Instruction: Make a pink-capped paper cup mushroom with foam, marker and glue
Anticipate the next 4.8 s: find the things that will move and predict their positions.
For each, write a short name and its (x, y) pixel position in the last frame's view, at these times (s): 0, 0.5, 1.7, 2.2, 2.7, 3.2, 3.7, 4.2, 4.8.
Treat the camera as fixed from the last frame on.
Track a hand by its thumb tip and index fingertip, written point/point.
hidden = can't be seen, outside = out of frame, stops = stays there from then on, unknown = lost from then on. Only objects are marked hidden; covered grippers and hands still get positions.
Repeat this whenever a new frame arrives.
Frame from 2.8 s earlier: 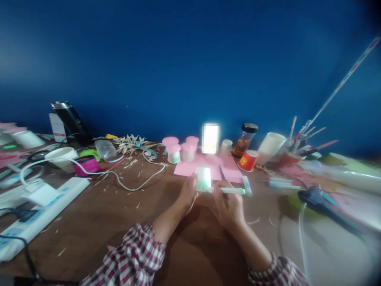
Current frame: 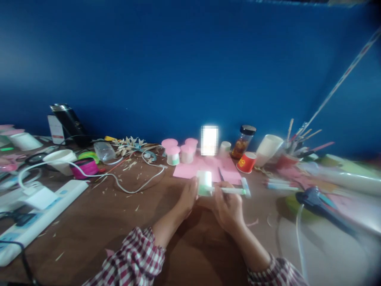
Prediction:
left hand: (196, 176)/(204, 182) (195, 176)/(204, 181) (196, 175)/(203, 183) (197, 176)/(203, 183) (198, 177)/(203, 183) (196, 176)/(203, 180) (193, 173)/(202, 174) stops

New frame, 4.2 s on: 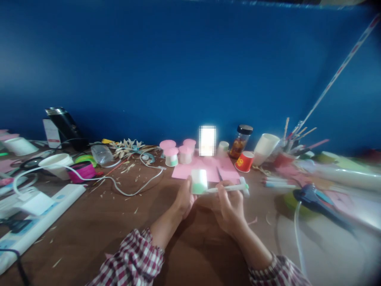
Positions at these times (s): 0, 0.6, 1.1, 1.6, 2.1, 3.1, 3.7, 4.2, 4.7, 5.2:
right hand: (220, 184)/(218, 191) (214, 190)/(212, 190) (212, 190)/(210, 191) (213, 189)/(212, 189) (214, 189)/(212, 190) (213, 190)/(211, 191) (212, 191)/(210, 194) (214, 189)/(213, 194) (219, 186)/(218, 193) (216, 188)/(215, 194)

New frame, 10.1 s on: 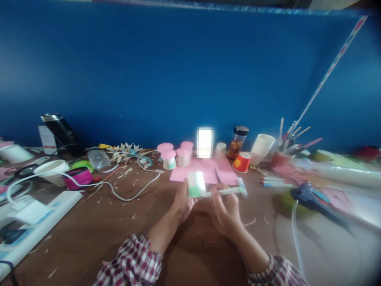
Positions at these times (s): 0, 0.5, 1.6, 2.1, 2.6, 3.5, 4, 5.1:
green marker: (224, 191) (225, 196) stops

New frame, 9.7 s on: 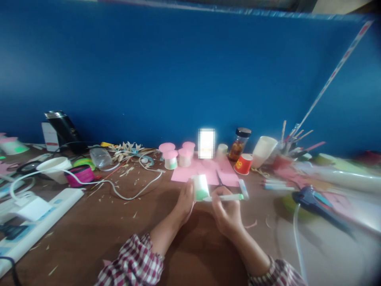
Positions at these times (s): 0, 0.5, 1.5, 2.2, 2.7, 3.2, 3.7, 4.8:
white paper cup with green coloring: (201, 188) (200, 187) (199, 188) (199, 188) (198, 187) (198, 187) (198, 186) (190, 185)
green marker: (226, 198) (227, 196) (229, 196) (227, 195) (227, 197) (227, 197) (235, 193) (223, 191)
right hand: (214, 194)/(214, 201) (215, 194)/(215, 199) (216, 191)/(215, 195) (215, 192)/(214, 195) (215, 193)/(213, 198) (214, 193)/(214, 198) (224, 184)/(221, 184) (217, 188)/(212, 181)

